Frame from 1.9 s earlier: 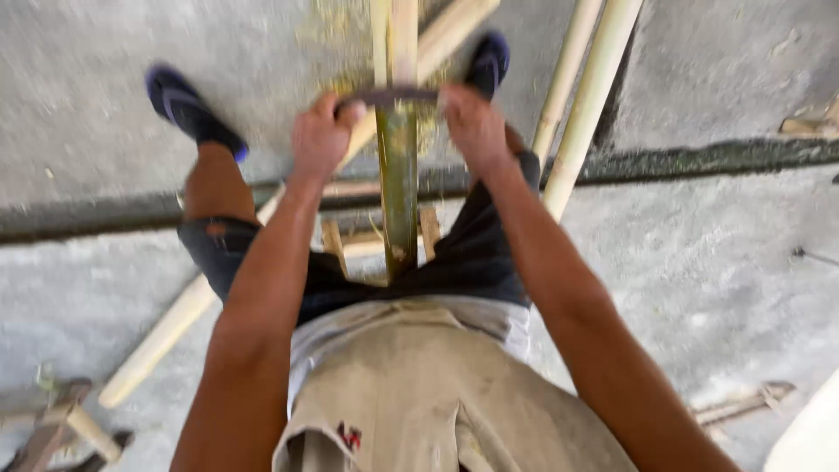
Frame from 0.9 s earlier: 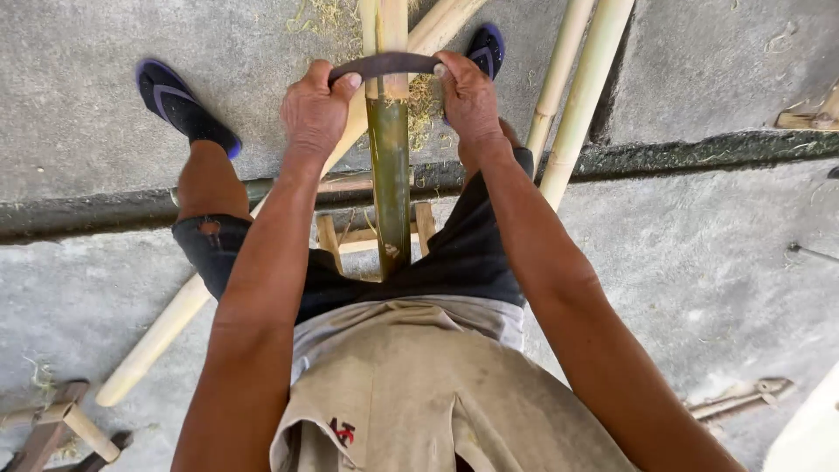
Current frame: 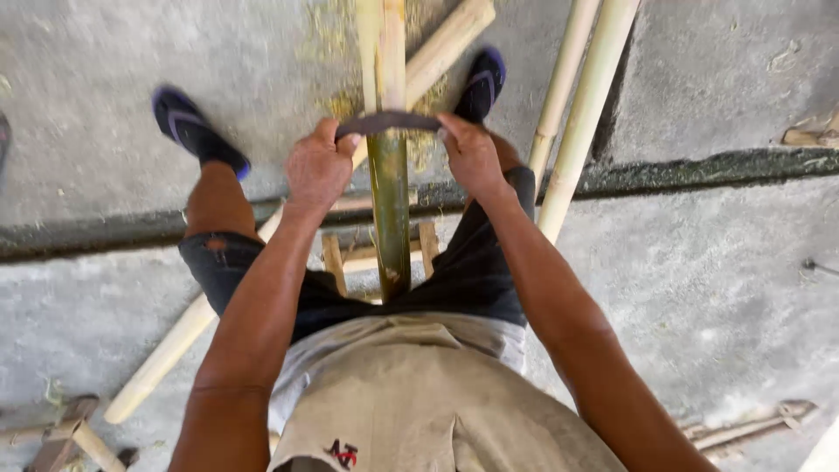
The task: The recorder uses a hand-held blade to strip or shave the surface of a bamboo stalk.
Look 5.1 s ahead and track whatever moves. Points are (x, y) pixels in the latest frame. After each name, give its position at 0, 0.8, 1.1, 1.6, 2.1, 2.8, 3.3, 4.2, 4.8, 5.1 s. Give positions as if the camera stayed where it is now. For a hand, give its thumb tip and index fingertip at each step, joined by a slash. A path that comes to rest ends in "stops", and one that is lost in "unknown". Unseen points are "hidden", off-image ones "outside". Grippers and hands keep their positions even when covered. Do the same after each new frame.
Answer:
curved sickle blade: (387, 121) (368, 84) (394, 128) (357, 59) (378, 115) (361, 29) (372, 76) (376, 42) (370, 126) (367, 49)
half-peeled green bamboo stalk: (387, 152) (386, 163) (385, 163) (385, 162) (374, 171) stops
left hand: (353, 122)/(342, 129) (351, 128)/(343, 134) (354, 134)/(342, 138) (326, 81)/(312, 83) (351, 124)/(343, 132) (348, 42)/(339, 40) (357, 87)/(344, 98) (347, 52)/(337, 51) (351, 130)/(334, 137) (346, 64)/(334, 71)
right hand: (448, 114)/(441, 110) (373, 248)/(411, 219) (374, 244)/(405, 220) (376, 245)/(406, 222) (407, 194)/(421, 193) (409, 23)/(412, 11) (417, 74)/(424, 66) (424, 35)/(431, 33) (418, 126)/(429, 122) (422, 46)/(431, 46)

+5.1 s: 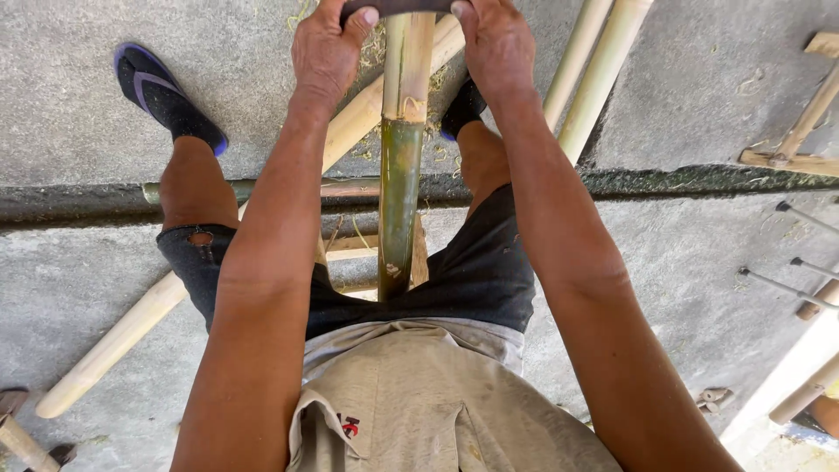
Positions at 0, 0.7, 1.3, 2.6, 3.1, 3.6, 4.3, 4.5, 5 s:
curved sickle blade: (397, 4) (398, 70) (401, 39) (398, 96) (392, 56) (402, 76) (401, 79) (397, 82) (386, 71)
left hand: (373, 18)/(356, 24) (375, 72)/(356, 80) (374, 50)/(360, 63) (365, 96)/(353, 104) (368, 83)/(353, 93) (369, 86)/(357, 94) (362, 94)/(351, 102) (359, 93)/(350, 106) (357, 94)/(344, 102)
right hand: (458, 8)/(466, 10) (454, 69)/(462, 70) (458, 43)/(465, 47) (445, 118)/(465, 99) (368, 203)/(400, 183) stops

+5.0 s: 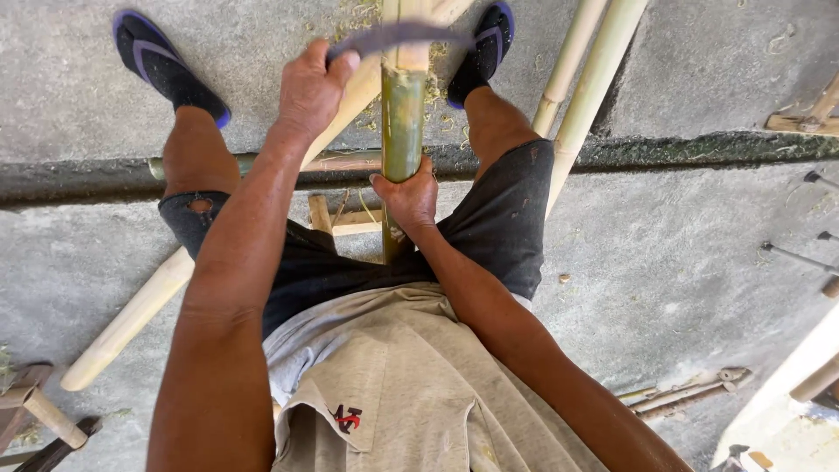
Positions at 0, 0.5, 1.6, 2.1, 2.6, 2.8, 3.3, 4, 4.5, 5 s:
curved sickle blade: (389, 34) (409, 57) (403, 56) (412, 36) outside outside (401, 18) outside (402, 61) (403, 62)
left hand: (359, 59)/(346, 67) (374, 60)/(354, 68) (369, 61)/(356, 76) (377, 56)/(364, 69) outside outside (378, 32)/(361, 43) outside (373, 63)/(358, 75) outside
right hand: (376, 172)/(406, 155) (375, 174)/(406, 154) (377, 176)/(406, 156) (378, 189)/(401, 163) outside outside (452, 27)/(462, 28) outside (454, 67)/(467, 58) outside

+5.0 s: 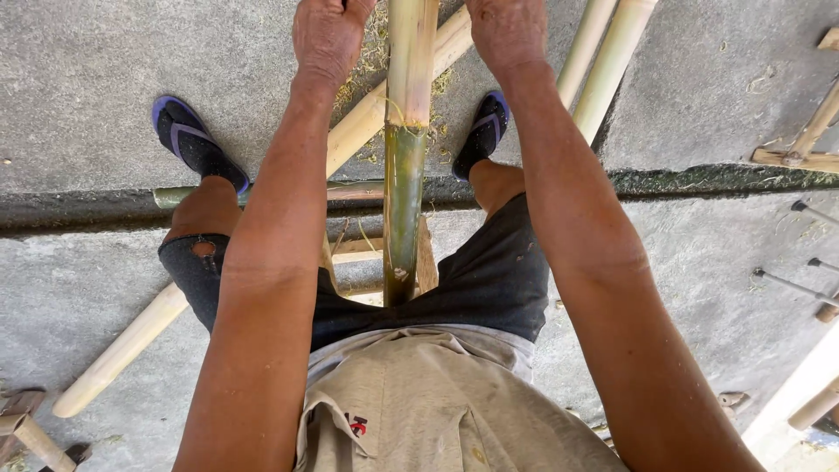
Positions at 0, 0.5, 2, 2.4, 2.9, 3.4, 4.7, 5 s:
curved sickle blade: (399, 101) (400, 102) hidden (399, 101) (397, 58) (399, 72) (240, 62) (234, 54)
half-peeled green bamboo stalk: (405, 153) (405, 153) (405, 153) (405, 153) (408, 154) (406, 153) (400, 109) (418, 118)
left hand: outside/(358, 14) (375, 105)/(358, 116) (368, 15)/(359, 27) (371, 96)/(357, 108) (366, 85)/(355, 99) (374, 101)/(363, 111) (226, 108)/(242, 128) (224, 100)/(239, 117)
right hand: outside/(481, 3) (450, 115)/(461, 102) unknown

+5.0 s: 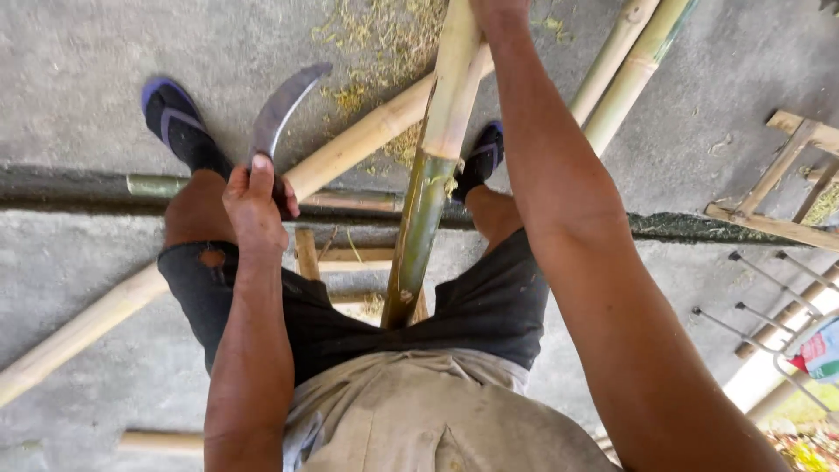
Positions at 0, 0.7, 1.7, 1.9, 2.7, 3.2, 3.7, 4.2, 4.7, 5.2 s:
curved sickle blade: (275, 111) (290, 136) (432, 79) (437, 59) (427, 129) (430, 73) (424, 158) (441, 75) (430, 126) (424, 181)
half-peeled green bamboo stalk: (433, 173) (423, 206) stops
left hand: (260, 157)/(270, 172) (273, 179)/(281, 199) (390, 95)/(378, 113) (413, 69)/(395, 81) (406, 133)/(389, 144) (415, 80)/(394, 83) (398, 161)/(380, 167) (420, 87)/(395, 94) (408, 135)/(386, 142) (402, 184)/(380, 182)
right hand: outside/(476, 1) (384, 270)/(428, 239) (491, 138)/(510, 109) (499, 72)/(511, 61) (479, 143)/(492, 152) (497, 85)/(507, 94) (474, 172)/(484, 180) (497, 91)/(503, 93) (481, 140)/(489, 144) (477, 203)/(485, 197)

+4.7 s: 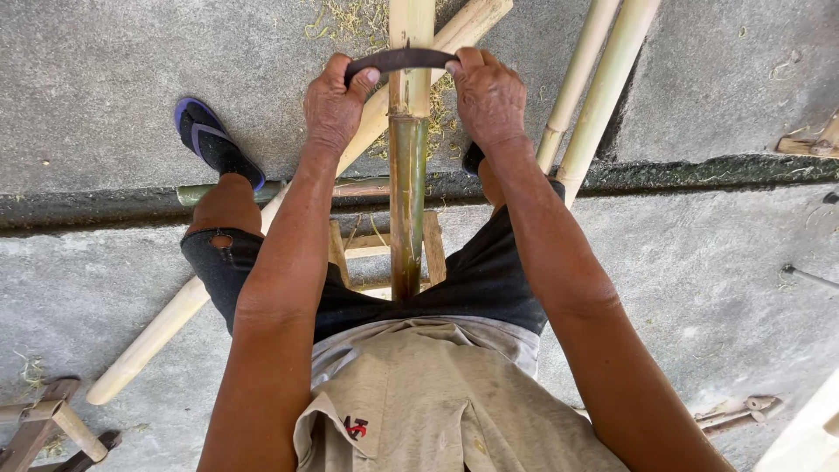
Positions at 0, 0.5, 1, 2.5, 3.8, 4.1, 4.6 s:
curved sickle blade: (399, 58) (396, 111) (399, 34) (402, 84) (401, 91) (390, 84) (400, 61)
left hand: (377, 69)/(360, 82) (378, 120)/(359, 122) (374, 47)/(357, 57) (377, 104)/(365, 111) (374, 110)/(363, 120) (355, 83)/(346, 97) (372, 81)/(356, 93)
right hand: (453, 63)/(466, 69) (449, 124)/(459, 118) (455, 31)/(465, 32) (455, 105)/(469, 81) (383, 215)/(413, 194) stops

